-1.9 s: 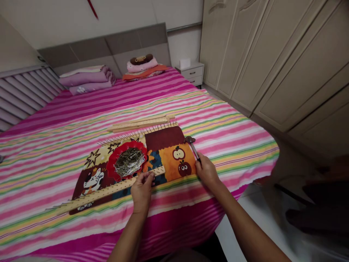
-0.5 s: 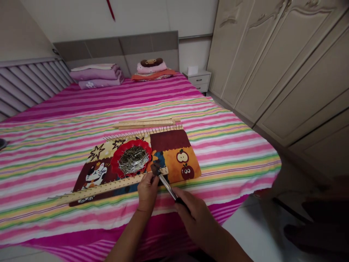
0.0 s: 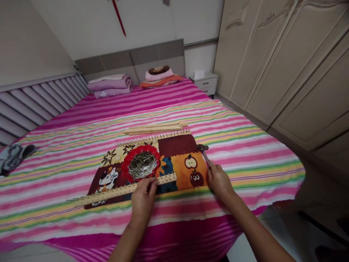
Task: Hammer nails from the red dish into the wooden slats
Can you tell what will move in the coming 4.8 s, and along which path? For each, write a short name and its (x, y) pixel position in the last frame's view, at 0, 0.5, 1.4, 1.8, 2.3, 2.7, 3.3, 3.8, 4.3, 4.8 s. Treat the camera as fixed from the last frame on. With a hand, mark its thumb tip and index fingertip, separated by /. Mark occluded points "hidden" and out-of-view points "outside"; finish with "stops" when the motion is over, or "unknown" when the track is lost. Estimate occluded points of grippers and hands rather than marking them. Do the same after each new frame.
claw hammer with black grip: (208, 163) (207, 163) (207, 164) (207, 163) (208, 164) (202, 188) (176, 201) (206, 162) (208, 164) (208, 165)
left hand: (154, 180)/(155, 179) (147, 167)/(148, 168) (157, 180)/(154, 180) (159, 180)/(158, 179) (161, 180)/(160, 179) (162, 181)/(161, 180) (161, 182)/(163, 184) (157, 185)/(158, 183) (129, 168)/(128, 171) (124, 164)/(124, 165)
right hand: (209, 169)/(207, 160) (209, 170)/(207, 162) (209, 171)/(206, 163) (209, 171)/(207, 162) (209, 170)/(207, 161) (205, 193)/(199, 180) (183, 211)/(171, 196) (208, 169)/(205, 160) (210, 170)/(208, 162) (210, 171)/(208, 162)

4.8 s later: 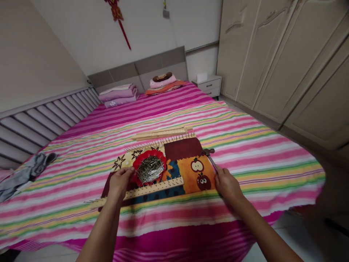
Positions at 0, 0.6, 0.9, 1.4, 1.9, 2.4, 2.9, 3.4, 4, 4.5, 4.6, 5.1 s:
claw hammer with black grip: (215, 167) (215, 167) (215, 168) (215, 167) (215, 168) (214, 188) (183, 207) (209, 166) (213, 170) stops
wooden slat studded with nails: (139, 192) (139, 192) (139, 192) (139, 192) (139, 192) (139, 192) (139, 192) (139, 192) (136, 194) (139, 204) (139, 206) (135, 211)
small metal nail: (134, 170) (152, 189) (158, 191) (162, 185) (164, 184) (165, 184) (164, 187) hidden hidden hidden hidden hidden
left hand: (133, 169)/(133, 170) (151, 191)/(149, 187) (161, 192)/(157, 189) (163, 185)/(160, 185) (165, 185)/(164, 185) (166, 186)/(167, 186) (165, 187)/(168, 191) (163, 195)/(164, 191) (159, 238)/(165, 231) (148, 222)/(153, 214) (151, 220)/(154, 213) (154, 225)/(154, 221)
right hand: (218, 174)/(215, 165) (217, 173)/(215, 165) (217, 173)/(215, 165) (217, 174)/(215, 165) (217, 174)/(215, 165) (214, 190)/(209, 180) (180, 217)/(173, 201) (207, 176)/(204, 164) (185, 186)/(181, 170) (184, 225)/(182, 205) (184, 234)/(182, 213) (187, 229)/(184, 229)

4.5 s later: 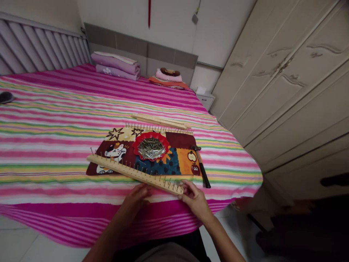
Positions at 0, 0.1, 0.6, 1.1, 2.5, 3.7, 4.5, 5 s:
wooden slat studded with nails: (136, 175) (137, 176) (133, 180) (130, 179) (151, 170) (150, 171) (149, 186) (149, 174)
small metal nail: hidden hidden hidden hidden hidden hidden (141, 165) (118, 158)
left hand: (148, 189)/(149, 185) (152, 188)/(152, 184) (154, 192)/(152, 191) (153, 190)/(150, 191) (126, 155)/(127, 156) (137, 165)/(139, 165) (135, 166)/(133, 167) (119, 160)/(113, 163)
right hand: (180, 195)/(180, 181) (180, 202)/(179, 187) (185, 197)/(181, 198) (185, 194)/(181, 193) (191, 172)/(189, 166) (191, 171)/(188, 166) (193, 201)/(190, 194) (192, 177)/(189, 171)

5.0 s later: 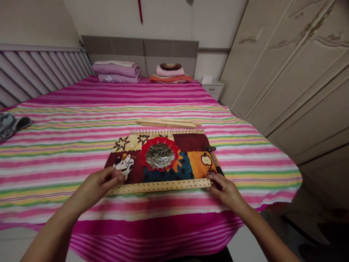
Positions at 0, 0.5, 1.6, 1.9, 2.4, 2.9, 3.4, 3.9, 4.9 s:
claw hammer with black grip: (217, 165) (217, 165) (217, 165) (217, 165) (217, 165) (217, 165) (218, 164) (243, 195) (231, 205)
wooden slat studded with nails: (159, 186) (157, 183) (158, 183) (160, 180) (157, 180) (163, 179) stops
small metal nail: (123, 175) (115, 220) (104, 189) (109, 187) (111, 186) (142, 197) (183, 195) (190, 178) (189, 176)
left hand: (124, 177)/(118, 181) (110, 227)/(110, 221) (106, 190)/(104, 189) (112, 188)/(109, 188) (111, 189)/(109, 189) (142, 201)/(137, 197) (185, 192)/(180, 194) (194, 178)/(188, 177) (190, 178)/(189, 178)
right hand: (209, 186)/(205, 179) (205, 181)/(203, 174) (206, 179)/(205, 172) (206, 178)/(206, 172) (207, 174)/(205, 168) (225, 175)/(225, 169) (214, 164)/(214, 160) (244, 196)/(234, 196) (237, 215)/(226, 195)

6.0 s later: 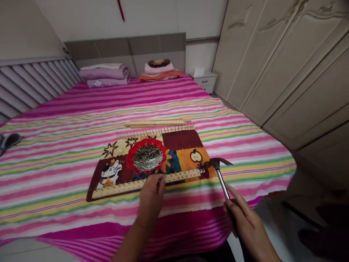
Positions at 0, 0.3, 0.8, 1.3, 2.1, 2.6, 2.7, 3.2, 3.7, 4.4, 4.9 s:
claw hammer with black grip: (227, 198) (230, 197) (229, 198) (227, 198) (224, 206) (228, 207) (229, 206) (229, 204) (230, 204) (201, 202) (199, 202)
small metal nail: hidden hidden hidden (143, 160) (152, 183) (170, 184) (170, 184) (172, 178) stops
left hand: (161, 177)/(163, 176) (144, 161)/(143, 164) (147, 165)/(146, 166) (144, 161)/(142, 164) (150, 187)/(150, 182) (168, 190)/(166, 182) (169, 189)/(167, 181) (173, 182)/(169, 178) (175, 178)/(172, 176) (174, 178)/(175, 180) (174, 179)/(176, 179)

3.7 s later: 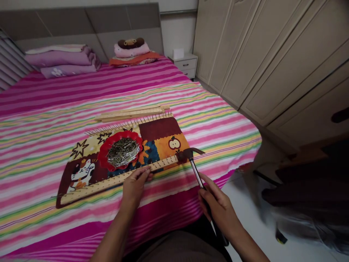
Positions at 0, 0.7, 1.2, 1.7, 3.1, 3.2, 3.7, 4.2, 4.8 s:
claw hammer with black grip: (201, 184) (172, 188) (170, 188) (188, 182) (190, 185) (190, 185) (191, 186) (191, 186) (186, 189)
small metal nail: hidden hidden hidden hidden (125, 170) (128, 174) (141, 173) (143, 170) (145, 170)
left hand: (151, 169)/(149, 167) (152, 169)/(154, 170) (152, 170)/(155, 169) (128, 163)/(131, 161) (125, 174)/(125, 169) (128, 176)/(126, 174) (143, 176)/(141, 174) (144, 171)/(143, 172) (145, 172)/(146, 172)
right hand: (200, 187)/(197, 173) (176, 195)/(166, 177) (175, 197)/(164, 178) (189, 190)/(186, 172) unknown

